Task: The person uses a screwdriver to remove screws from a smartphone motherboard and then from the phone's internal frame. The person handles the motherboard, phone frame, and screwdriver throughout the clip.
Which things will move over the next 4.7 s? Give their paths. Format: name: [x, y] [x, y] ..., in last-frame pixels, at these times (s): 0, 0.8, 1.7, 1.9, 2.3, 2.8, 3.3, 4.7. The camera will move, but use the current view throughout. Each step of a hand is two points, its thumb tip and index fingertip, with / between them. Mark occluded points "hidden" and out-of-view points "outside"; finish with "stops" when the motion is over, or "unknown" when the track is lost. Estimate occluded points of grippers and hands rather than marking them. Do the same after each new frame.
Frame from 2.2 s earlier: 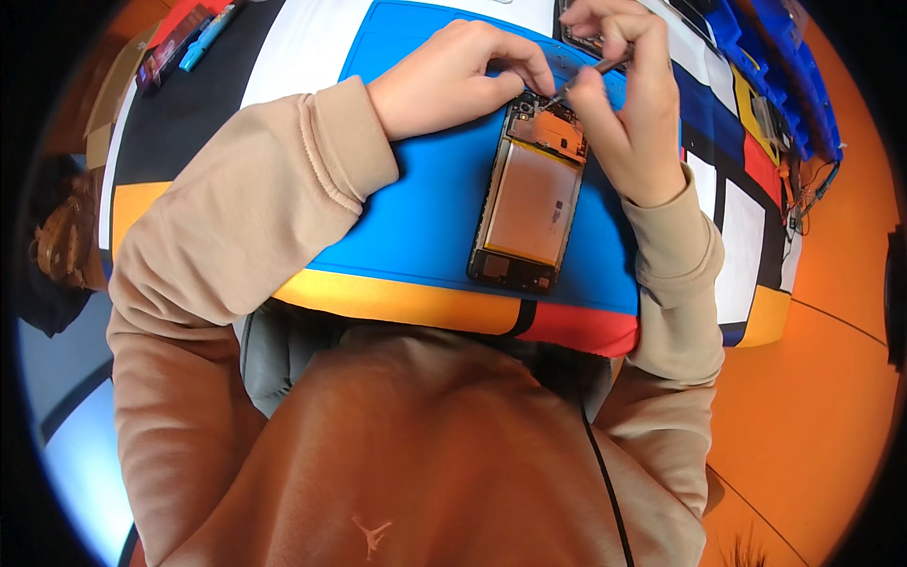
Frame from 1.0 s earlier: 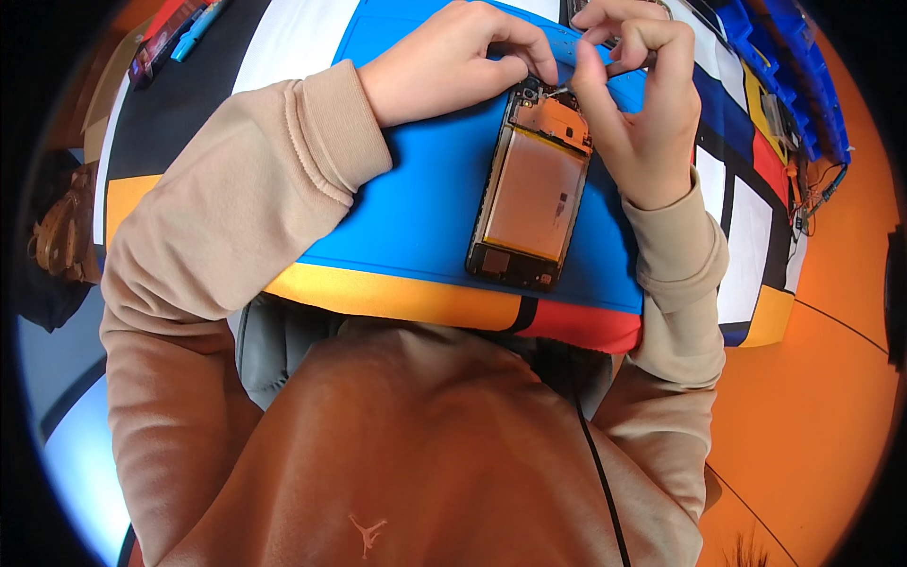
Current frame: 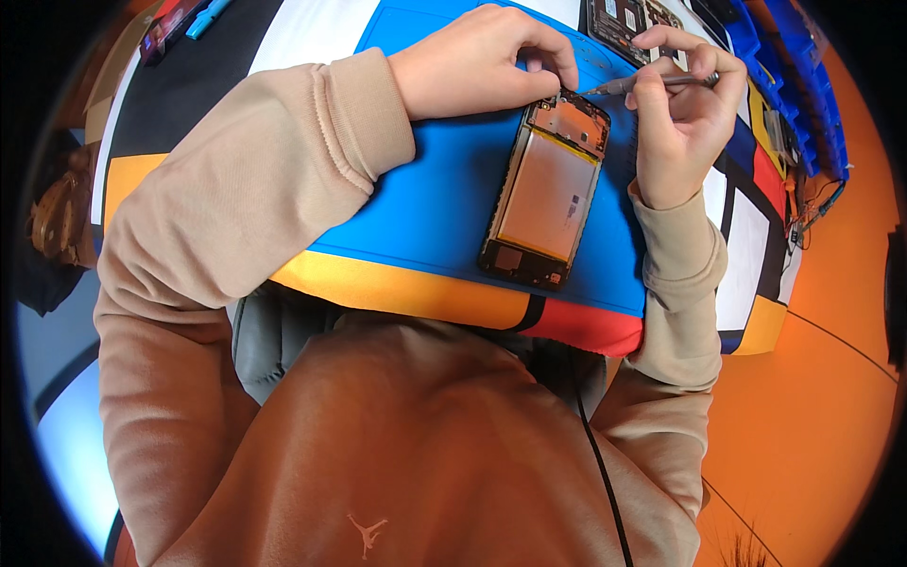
gray metal precision screwdriver: [642, 84] [649, 86] [632, 83] [628, 81] [686, 87] [678, 86] [654, 96] [654, 96]
left hand: [546, 76]/[562, 83] [555, 85]/[563, 85] [563, 71]/[556, 63] [560, 65]/[558, 59] [544, 54]/[555, 60] [542, 69]/[557, 69] [549, 136]/[591, 90] [541, 138]/[578, 94]
right hand: [641, 65]/[686, 64] [651, 67]/[701, 71] [576, 69]/[574, 70] [577, 68]/[569, 65] [649, 73]/[646, 73] [707, 55]/[695, 40] [670, 71]/[651, 50] [636, 90]/[667, 78]

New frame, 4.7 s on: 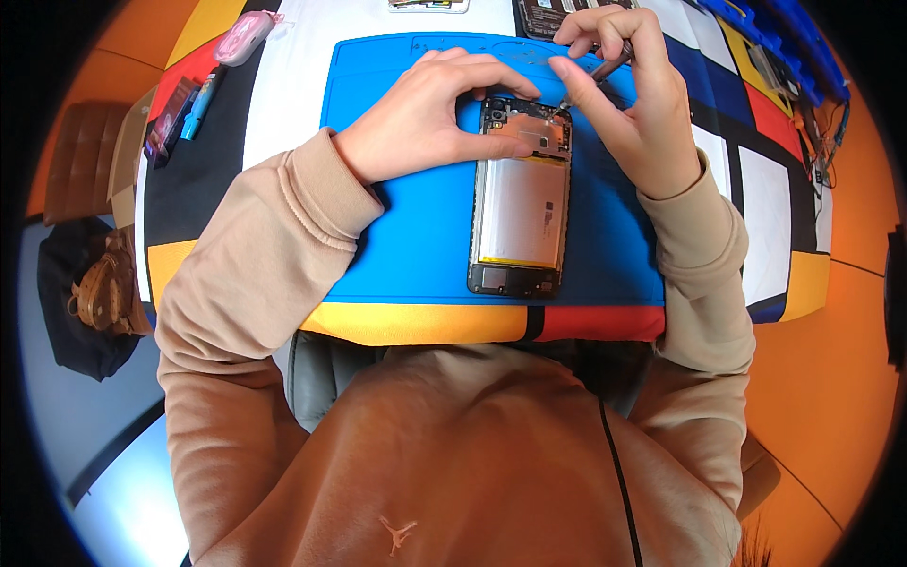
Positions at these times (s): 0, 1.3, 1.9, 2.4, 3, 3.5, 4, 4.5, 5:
gray metal precision screwdriver: [597, 77] [600, 92] [587, 98] [567, 106] [591, 95] [595, 129] [617, 106] [635, 87] [650, 71]
left hand: [513, 152]/[534, 99] [526, 101]/[514, 115] [521, 103]/[505, 99] [504, 98]/[505, 93] [507, 87]/[507, 79] [504, 81]/[503, 77] [516, 83]/[512, 78] [502, 82]/[504, 80] [501, 86]/[501, 83]
right hand: [580, 77]/[599, 54] [530, 101]/[526, 70] [507, 107]/[505, 90] [503, 105]/[514, 94] [521, 108]/[526, 97] [543, 153]/[533, 139] [556, 181]/[532, 163] [545, 172]/[540, 162] [618, 72]/[618, 67]

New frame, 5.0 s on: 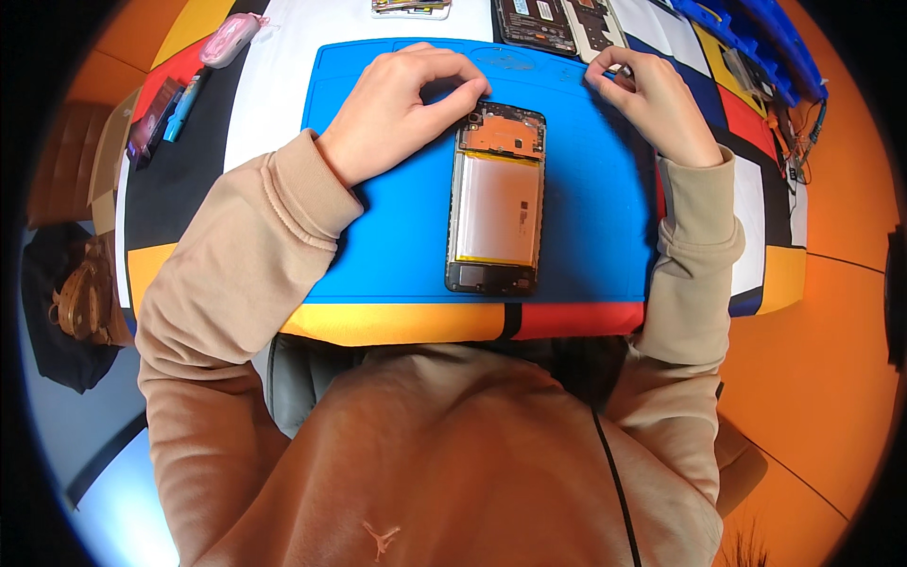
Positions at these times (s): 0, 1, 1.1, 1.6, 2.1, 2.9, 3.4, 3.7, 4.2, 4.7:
gray metal precision screwdriver: [624, 75] [565, 59] [555, 66] [537, 67] [525, 59] [527, 51] [529, 52] [528, 52] [546, 49] [547, 50]
left hand: [479, 90]/[478, 88] [495, 146]/[511, 88] [498, 150]/[512, 84] [498, 153]/[508, 86] [493, 154]/[497, 94] [482, 159]/[482, 94] [487, 153]/[481, 95] [485, 155]/[482, 95] [488, 137]/[479, 94] [479, 107]/[475, 93]
right hand: [592, 76]/[593, 72] [549, 55]/outside [538, 63]/outside [508, 65]/[538, 27] [494, 68]/[518, 35] [497, 61]/[517, 19] [504, 60]/[519, 24] [500, 60]/[519, 27] [514, 56]/[532, 18] [532, 37]/[569, 20]

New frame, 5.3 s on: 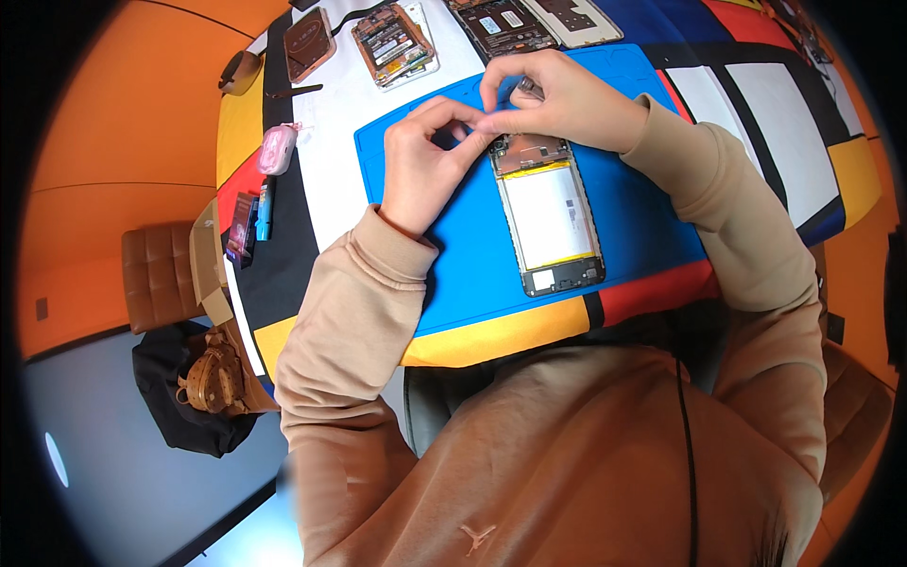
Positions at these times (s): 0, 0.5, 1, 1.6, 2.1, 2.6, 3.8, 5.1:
gray metal precision screwdriver: [529, 89] [530, 83] [531, 80] [575, 41] [552, 60] [518, 90] [496, 89] [500, 94]
left hand: [496, 133]/[486, 124] [485, 126]/[480, 110] [478, 122]/[485, 104] [475, 121]/[489, 107] [471, 119]/[485, 108] [464, 122]/[479, 113] [485, 121]/[493, 115] [472, 124]/[485, 120]
right hand: [485, 126]/[494, 112] [481, 115]/[497, 108] [486, 109]/[496, 100] [549, 65]/[567, 60] outside/[568, 8] [497, 75]/[483, 46] [478, 104]/[475, 76] [491, 89]/[498, 63]

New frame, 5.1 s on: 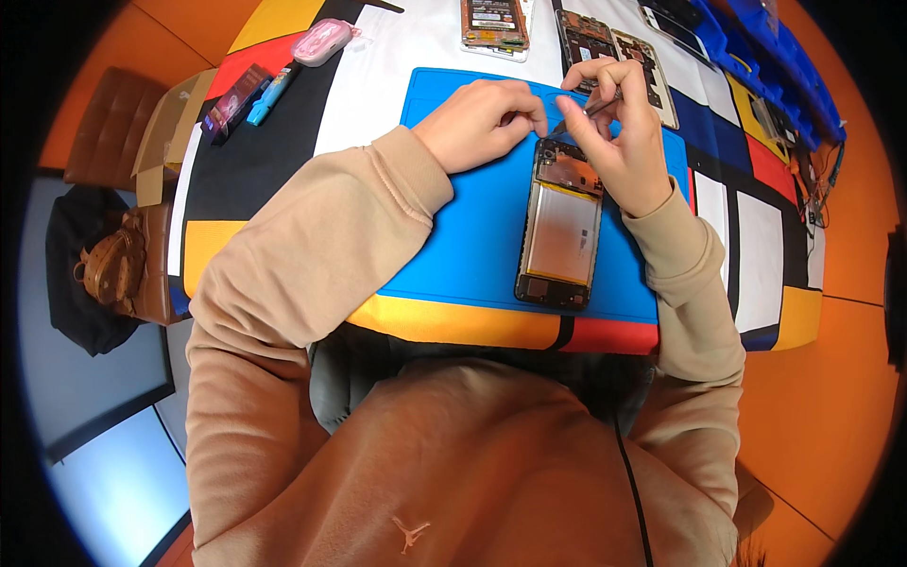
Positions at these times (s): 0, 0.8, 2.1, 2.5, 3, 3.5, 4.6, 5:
gray metal precision screwdriver: [581, 116] [594, 114] [605, 109] [620, 110] [676, 85] [584, 118] [579, 123] [577, 126]
left hand: [522, 123]/[533, 127] [529, 125]/[538, 128] [539, 115]/[548, 100] [535, 115]/[546, 104] [528, 109]/[540, 100] [527, 110]/[539, 105] stops
right hand: [574, 107]/[600, 93] [587, 106]/[618, 91] [560, 111]/[565, 102] [594, 114]/[593, 106] [661, 85]/[652, 73] [582, 98]/[579, 72] [567, 115]/[585, 110] [567, 116]/[590, 110]

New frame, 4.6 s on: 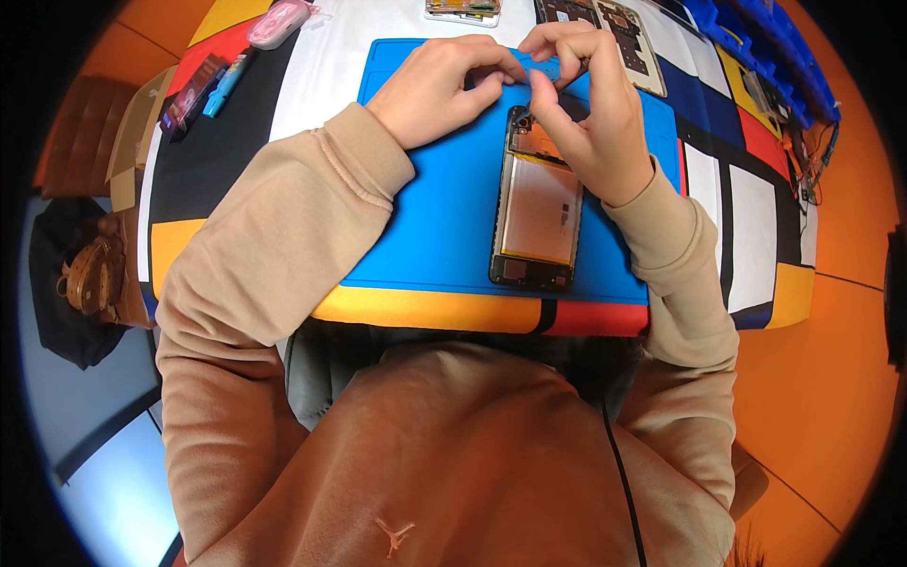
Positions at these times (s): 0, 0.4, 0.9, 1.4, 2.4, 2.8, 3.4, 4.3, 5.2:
gray metal precision screwdriver: [556, 88] [554, 91] [558, 89] [560, 87] [571, 82] [565, 84] [566, 86] [580, 76] [537, 87]
left hand: [504, 79]/[516, 73] [504, 79]/[517, 75] [503, 81]/[515, 73] [502, 82]/[516, 75] [495, 83]/[517, 83] [497, 82]/[517, 81] [495, 83]/[515, 82] [514, 80]/[484, 97] [486, 86]/[488, 84]
right hand: [542, 80]/[562, 73] [543, 82]/[568, 73] [543, 79]/[568, 72] [542, 82]/[569, 71] [573, 87]/[591, 58] [568, 88]/[583, 59] [560, 86]/[576, 55] [525, 84]/[528, 56] [493, 96]/[499, 86]

